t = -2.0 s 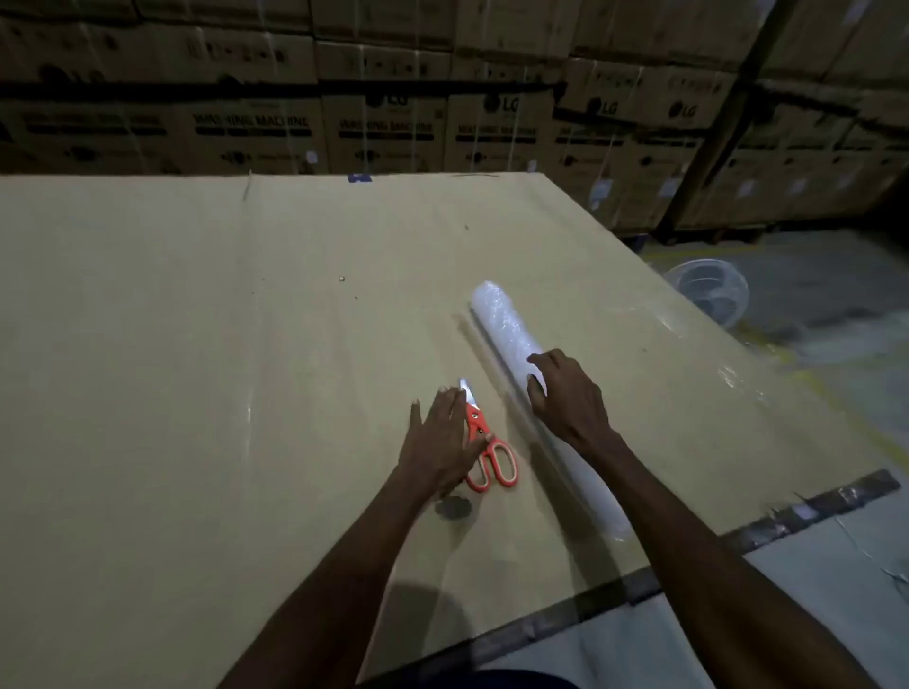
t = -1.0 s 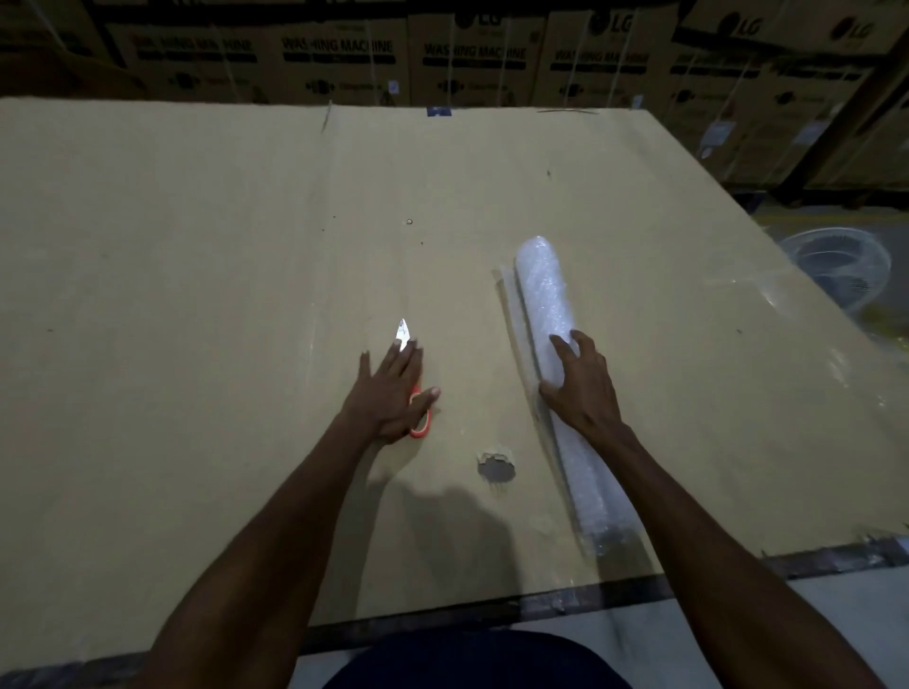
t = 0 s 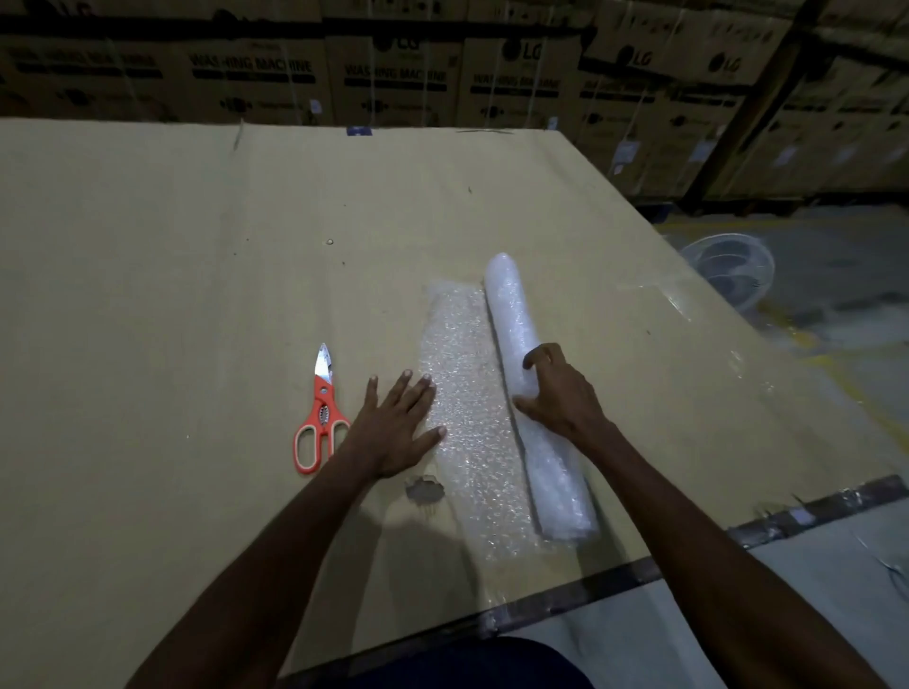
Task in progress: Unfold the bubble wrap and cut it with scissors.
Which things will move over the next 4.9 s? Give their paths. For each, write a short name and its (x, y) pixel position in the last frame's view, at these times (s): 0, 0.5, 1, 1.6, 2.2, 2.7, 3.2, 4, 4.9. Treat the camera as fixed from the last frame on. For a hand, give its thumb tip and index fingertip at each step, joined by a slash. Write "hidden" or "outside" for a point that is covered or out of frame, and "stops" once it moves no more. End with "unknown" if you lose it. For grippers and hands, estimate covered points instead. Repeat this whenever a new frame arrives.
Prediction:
orange-handled scissors: (324, 412) (324, 412) (324, 412) (324, 412) (324, 412) (313, 413) (391, 412) (594, 674) (552, 656)
bubble wrap roll: (533, 386) (514, 384) (554, 378) stops
left hand: (442, 426)/(431, 382) (435, 404)/(420, 371) (453, 430)/(431, 382) (430, 430)/(407, 381) (262, 442)/(250, 411) (230, 456)/(233, 419) (298, 464)/(292, 421) (452, 524)/(420, 473) (444, 516)/(405, 464)
right hand: (516, 402)/(528, 369) (500, 405)/(510, 370) (542, 389)/(542, 363) (529, 399)/(541, 349) (336, 417)/(349, 403) (288, 444)/(325, 423) (359, 425)/(368, 436) (599, 687)/outside (550, 670)/outside

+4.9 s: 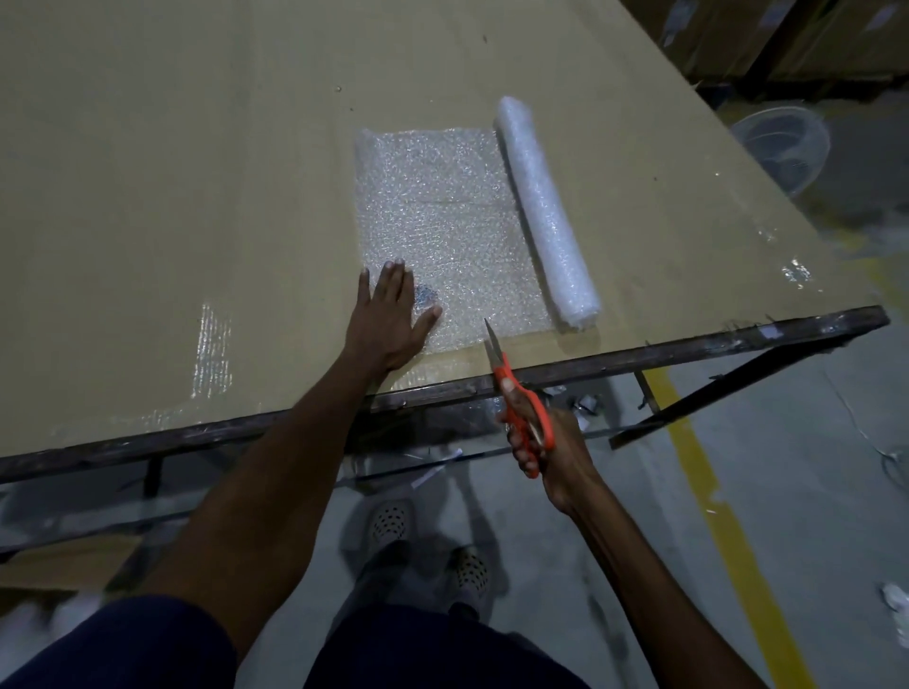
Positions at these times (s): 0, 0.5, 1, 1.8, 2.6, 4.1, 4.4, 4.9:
orange-handled scissors: (514, 395) (512, 403) (507, 386) (498, 367) (484, 341) (477, 307) (477, 308) (473, 298)
left hand: (435, 308)/(405, 274) (434, 311)/(411, 274) (434, 313)/(409, 275) (433, 314)/(408, 277) (431, 318)/(406, 280) (425, 278)/(401, 243) stops
right hand: (507, 386)/(495, 422) (495, 409)/(500, 435) (487, 384)/(489, 415) (475, 364)/(484, 392) (459, 337)/(469, 369) (453, 305)/(474, 337) (453, 309)/(476, 339) (449, 297)/(468, 327)

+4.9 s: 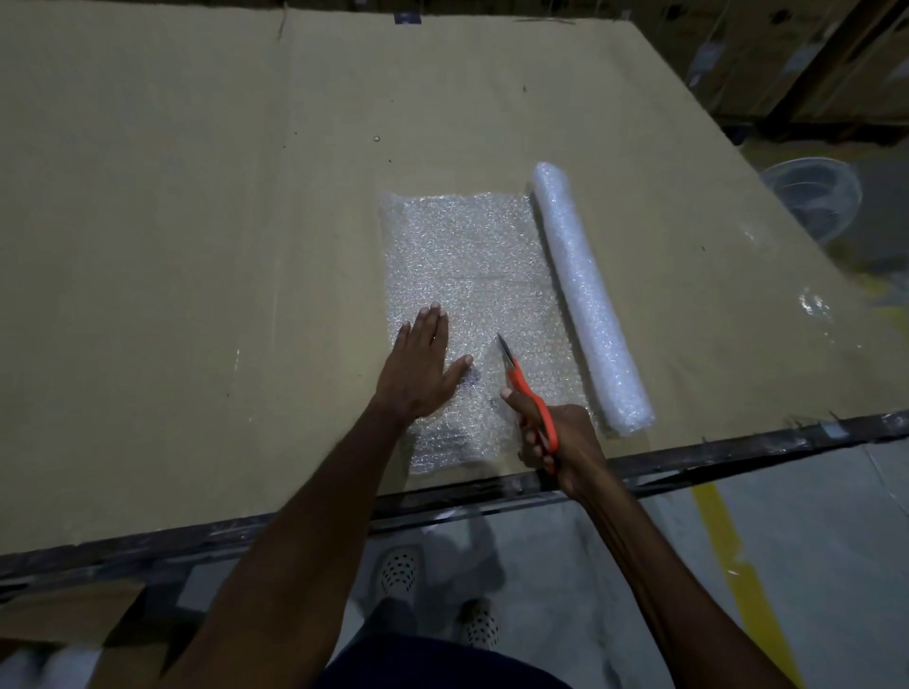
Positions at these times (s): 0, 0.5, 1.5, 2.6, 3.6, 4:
orange-handled scissors: (524, 391) (521, 380) (505, 350) (504, 329) (490, 311) (489, 307)
left hand: (467, 358)/(441, 315) (464, 337)/(429, 293) (460, 311)/(436, 276) (455, 283)/(431, 252) (452, 285)/(428, 251) (446, 270)/(420, 232)
right hand: (500, 392)/(518, 424) (498, 382)/(512, 411) (484, 351)/(495, 381) (483, 330)/(498, 361) (471, 310)/(484, 341) (470, 305)/(478, 336)

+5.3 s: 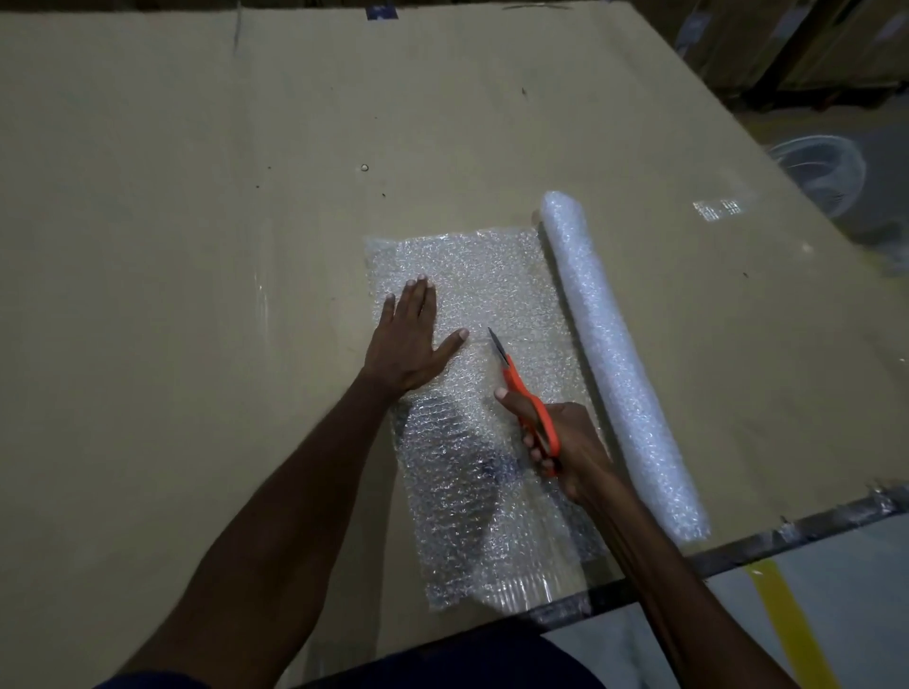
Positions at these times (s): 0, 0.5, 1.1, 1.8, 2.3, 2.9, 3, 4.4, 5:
orange-handled scissors: (521, 389) (514, 385) (507, 364) (500, 351) (497, 347) (490, 323) (489, 321) (475, 294) (472, 288)
left hand: (462, 332)/(427, 286) (459, 337)/(424, 290) (458, 338)/(423, 290) (458, 340)/(421, 291) (443, 306)/(407, 267) (436, 304)/(403, 267) stops
right hand: (497, 392)/(515, 430) (491, 386)/(504, 416) (484, 364)/(505, 401) (475, 352)/(494, 384) (473, 345)/(492, 381) (466, 320)/(486, 356) (463, 321)/(486, 356) (448, 291)/(466, 324) (444, 285)/(461, 316)

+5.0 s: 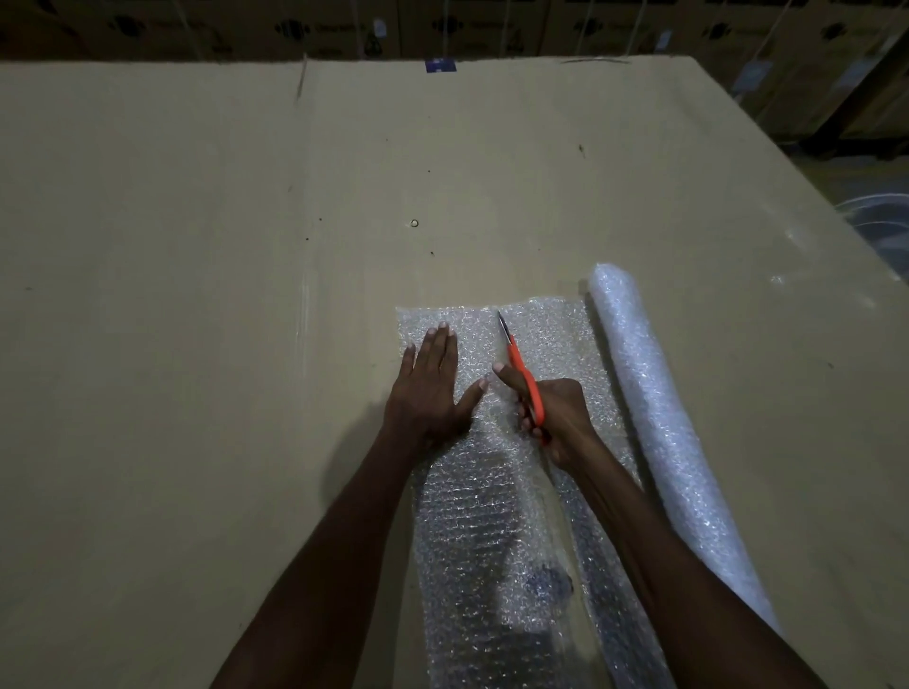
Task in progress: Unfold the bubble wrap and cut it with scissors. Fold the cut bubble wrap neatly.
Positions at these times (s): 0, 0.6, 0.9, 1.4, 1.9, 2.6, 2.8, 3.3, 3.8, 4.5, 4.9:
orange-handled scissors: (523, 368) (519, 354) (515, 350) (525, 387) (527, 422) (529, 438) stops
cut piece of bubble wrap: hidden hidden hidden (454, 502) (422, 541) (390, 541) (350, 510) (299, 486) (270, 538) (258, 569) (266, 476)
left hand: (480, 381)/(447, 339) (479, 383)/(447, 340) (479, 382)/(447, 340) (462, 395)/(431, 345) (435, 426)/(418, 398) (393, 573)/(374, 504) (340, 541)/(333, 482) (275, 540)/(274, 482) (244, 656)/(264, 603) (237, 667)/(229, 676) (210, 475)/(216, 474)
right hand: (495, 367)/(510, 400) (490, 353)/(507, 386) (489, 347)/(504, 379) (500, 399)/(526, 404) (533, 450)/(547, 452) (430, 575)/(438, 536) (374, 569)/(393, 511) (307, 555)/(338, 480) outside/(315, 657) (327, 634)/(335, 633) (325, 452)/(322, 454)

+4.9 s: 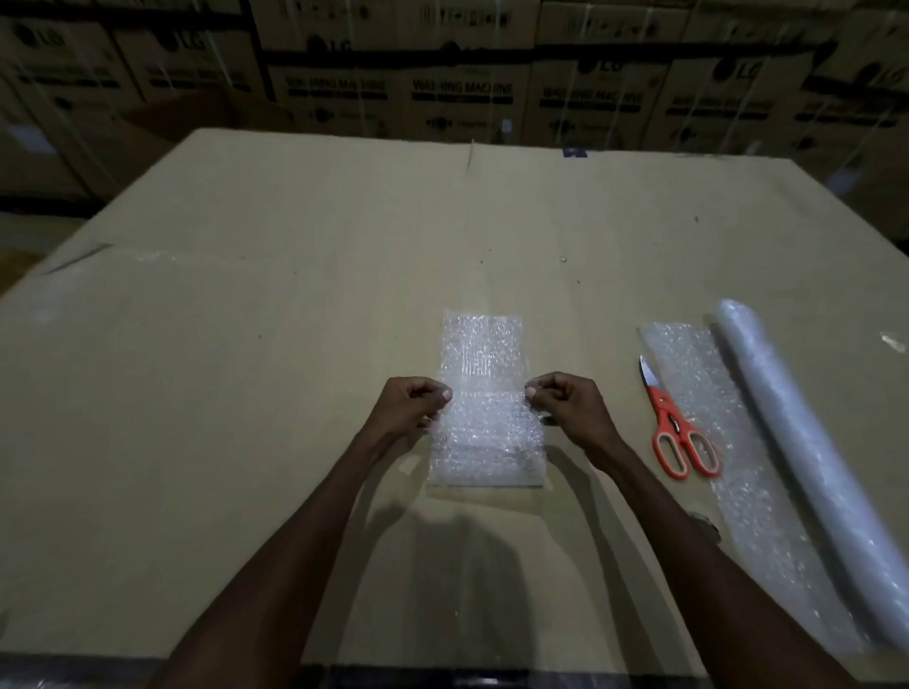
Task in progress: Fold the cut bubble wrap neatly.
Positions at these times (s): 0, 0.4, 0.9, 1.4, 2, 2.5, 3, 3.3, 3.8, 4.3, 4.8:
cut piece of bubble wrap: (484, 403) (483, 380) (481, 373) (479, 368) (481, 370) (483, 366) (481, 365) (477, 369) (478, 357) (481, 358) (486, 361)
left hand: (448, 395)/(447, 398) (450, 333)/(448, 336) (449, 318)/(443, 312) (464, 363)/(461, 348) (462, 377)/(450, 351) (472, 422)/(466, 377) (461, 415)/(464, 401) (462, 392)/(459, 385) (438, 335)/(438, 328) (458, 337)/(463, 329) (450, 358)/(442, 364)
right hand: (528, 393)/(527, 393) (523, 331)/(525, 335) (519, 322)/(520, 326) (482, 364)/(487, 355) (483, 381)/(503, 349) (497, 428)/(500, 404) (506, 410)/(510, 419) (515, 396)/(517, 391) (508, 342)/(514, 343) (504, 338)/(512, 337) (515, 349)/(523, 357)

